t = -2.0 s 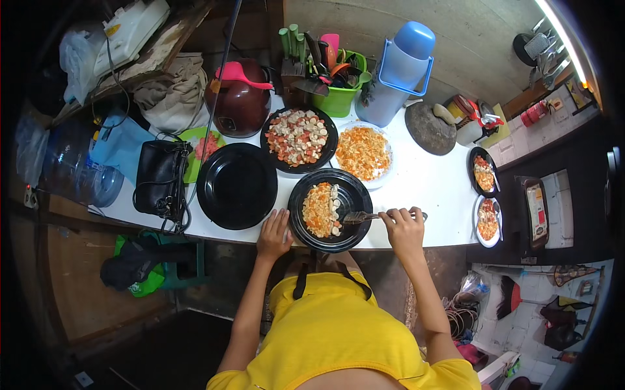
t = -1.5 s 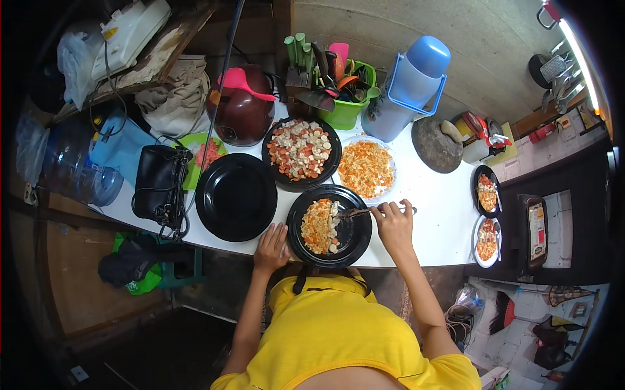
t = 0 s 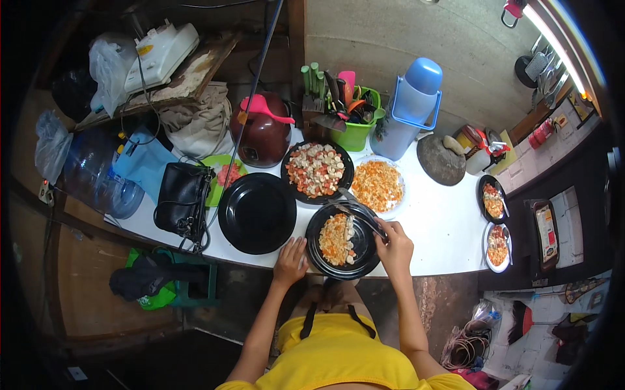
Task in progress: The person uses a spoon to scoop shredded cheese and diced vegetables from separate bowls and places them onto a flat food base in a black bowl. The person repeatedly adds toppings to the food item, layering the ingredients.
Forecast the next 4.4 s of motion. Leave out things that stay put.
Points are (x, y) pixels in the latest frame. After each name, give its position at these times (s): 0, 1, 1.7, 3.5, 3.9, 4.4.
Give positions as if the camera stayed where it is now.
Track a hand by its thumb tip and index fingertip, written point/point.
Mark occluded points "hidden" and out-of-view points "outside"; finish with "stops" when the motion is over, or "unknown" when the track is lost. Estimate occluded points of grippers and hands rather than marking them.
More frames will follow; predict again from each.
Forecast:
metal serving tongs: (363, 214) (352, 197) (389, 221) (380, 258) stops
right hand: (377, 234)/(380, 221) (363, 206)/(364, 201) (408, 237)/(409, 232) (393, 273)/(397, 269) (394, 271)/(401, 268) (393, 270)/(401, 266)

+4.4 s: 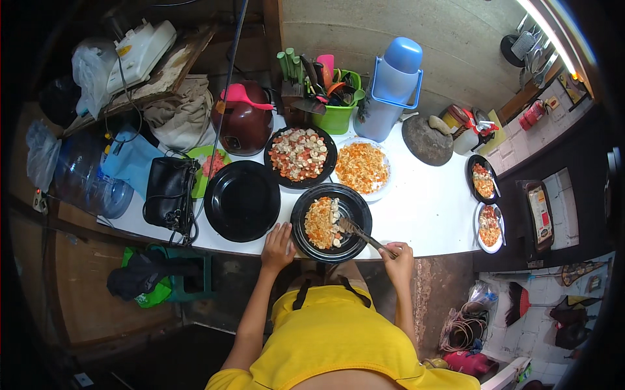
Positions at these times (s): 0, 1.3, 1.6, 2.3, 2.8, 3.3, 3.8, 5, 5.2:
metal serving tongs: (367, 238) (371, 221) (367, 219) (368, 224) (364, 219) (370, 221) (371, 224) (367, 217) (368, 219)
right hand: (381, 252)/(390, 248) (384, 235)/(386, 230) (378, 231)/(382, 227) (381, 236)/(386, 235) (375, 230)/(380, 228) (380, 233)/(386, 231) (384, 237)/(388, 235) (378, 229)/(383, 227) (379, 230)/(383, 228)

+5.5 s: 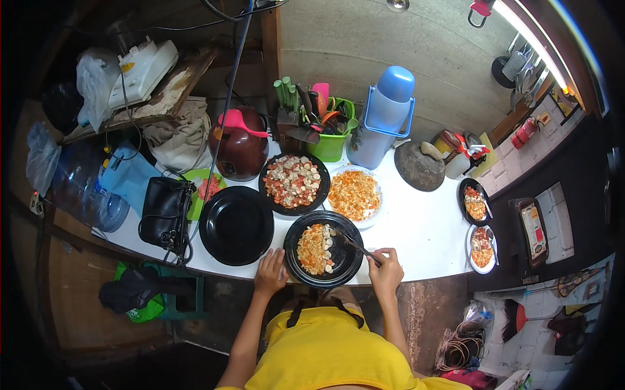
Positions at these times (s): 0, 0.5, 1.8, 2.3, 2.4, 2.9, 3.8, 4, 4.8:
metal serving tongs: (360, 248) (362, 242) (314, 204) (350, 226) (356, 235) (356, 250) (359, 253) stops
left hand: (283, 269)/(281, 250) (283, 270)/(281, 251) (284, 277)/(280, 259) (284, 274)/(279, 257) (284, 273)/(279, 255) (286, 268)/(283, 248) (294, 260)/(292, 241) stops
right hand: (370, 258)/(374, 256) (374, 255)/(379, 252) (321, 210)/(323, 208) (368, 236)/(369, 234) (373, 246)/(373, 244) (371, 263)/(371, 261) (370, 269)/(374, 262) (375, 272)/(380, 265) (373, 267)/(374, 263)

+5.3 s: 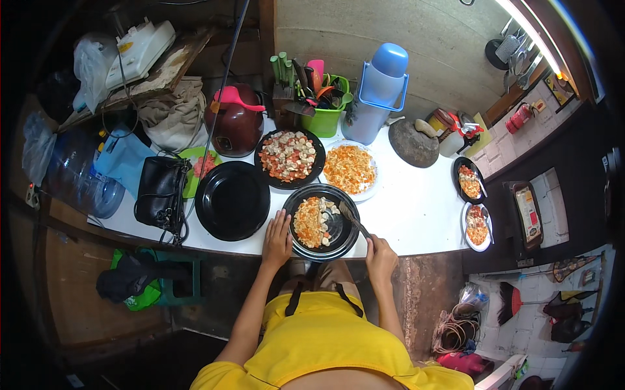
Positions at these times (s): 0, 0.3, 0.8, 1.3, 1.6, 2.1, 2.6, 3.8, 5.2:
metal serving tongs: (359, 225) (354, 227) (358, 221) (342, 191) (333, 173) (318, 164) (326, 148) (338, 178) (362, 229)
right hand: (371, 239)/(372, 236) (366, 242)/(368, 238) (371, 237)/(374, 233) (350, 207)/(359, 195) (343, 186)/(343, 175) (322, 174)/(324, 168) (333, 157)/(336, 150) (351, 190)/(350, 184) (379, 240)/(374, 232)

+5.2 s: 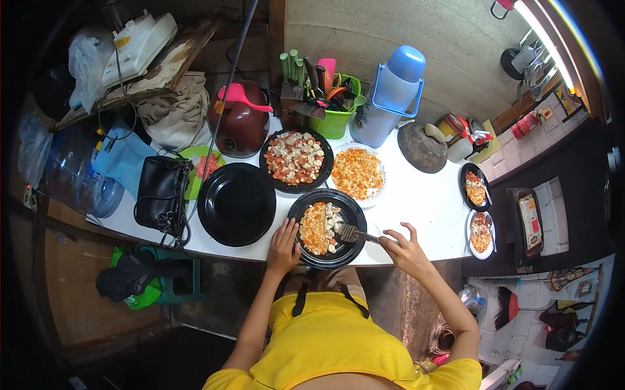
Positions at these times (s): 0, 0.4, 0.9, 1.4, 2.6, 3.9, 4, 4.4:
metal serving tongs: (369, 237) (404, 234) (355, 241) (376, 213) (313, 181) (330, 176) (331, 176) (357, 208)
right hand: (386, 248)/(382, 240) (412, 255)/(418, 246) (369, 257)/(362, 258) (385, 232)/(372, 231) (317, 183)/(327, 186) (348, 184)/(352, 186) (350, 185)/(353, 187) (376, 221)/(376, 225)

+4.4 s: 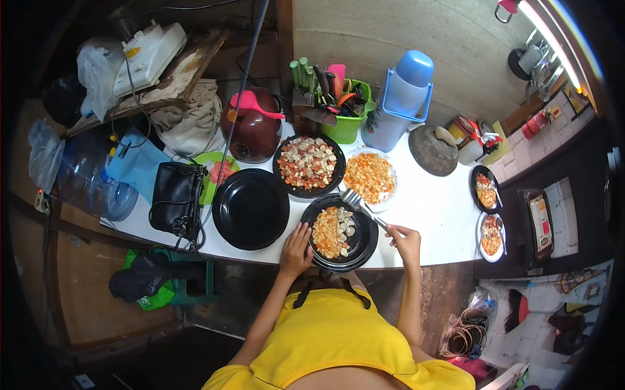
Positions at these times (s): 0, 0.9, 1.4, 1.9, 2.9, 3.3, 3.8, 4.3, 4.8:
metal serving tongs: (369, 212) (372, 255) (380, 251) (383, 246) (339, 177) (341, 188) (341, 176) (341, 178) (346, 184)
right hand: (388, 225)/(387, 228) (389, 266)/(390, 267) (396, 261)/(398, 262) (399, 257)/(402, 257) (348, 191)/(349, 182) (353, 193)/(353, 188) (357, 185)/(354, 180) (360, 184)/(355, 179) (363, 197)/(358, 184)

